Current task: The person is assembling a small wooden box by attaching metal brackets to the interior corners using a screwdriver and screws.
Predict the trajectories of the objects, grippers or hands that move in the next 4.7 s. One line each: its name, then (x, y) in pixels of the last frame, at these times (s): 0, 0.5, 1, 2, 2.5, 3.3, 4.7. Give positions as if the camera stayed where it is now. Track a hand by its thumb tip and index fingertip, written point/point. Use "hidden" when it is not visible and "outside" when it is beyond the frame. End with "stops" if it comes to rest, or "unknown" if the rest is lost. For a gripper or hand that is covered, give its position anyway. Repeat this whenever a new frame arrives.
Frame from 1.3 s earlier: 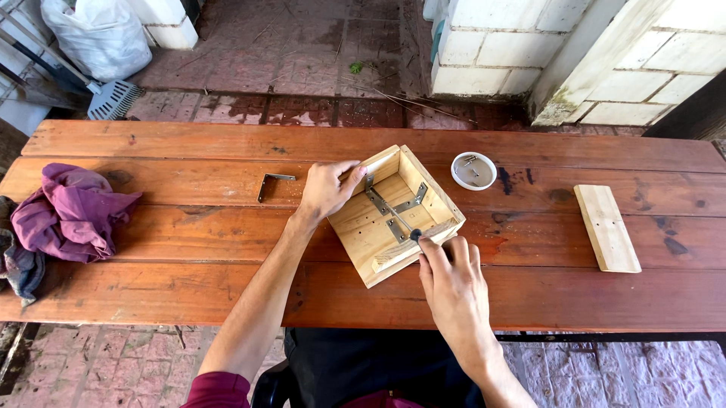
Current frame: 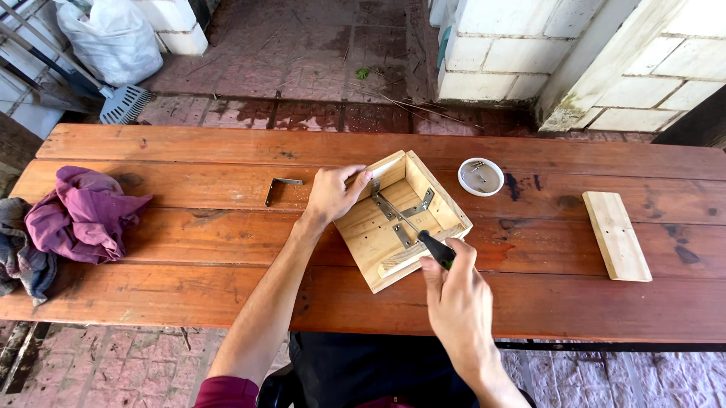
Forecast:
screwdriver with black and green handle: (422, 235) (426, 236) (439, 250) (485, 230) stops
small metal screw: (374, 185) (374, 185) (374, 185) hidden hidden hidden (496, 175)
right hand: (424, 262)/(448, 245) (435, 258)/(437, 240) (446, 273)/(433, 259) (385, 193)/(394, 201) (375, 196)/(385, 193) (371, 196)/(382, 197) (490, 180)/(491, 173)

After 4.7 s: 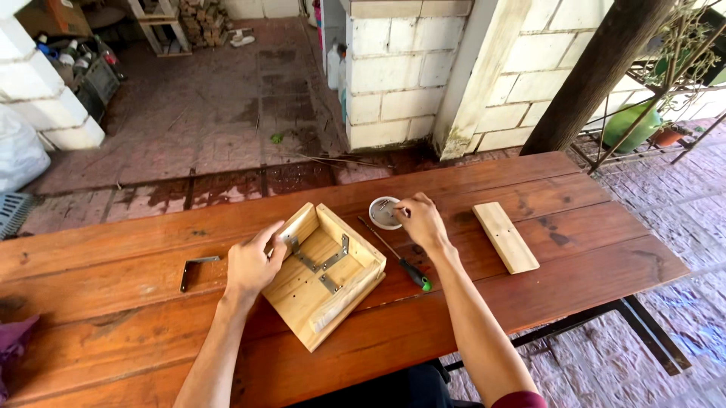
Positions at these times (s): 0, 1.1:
right hand: (394, 215)/(394, 208) (363, 232)/(362, 234)

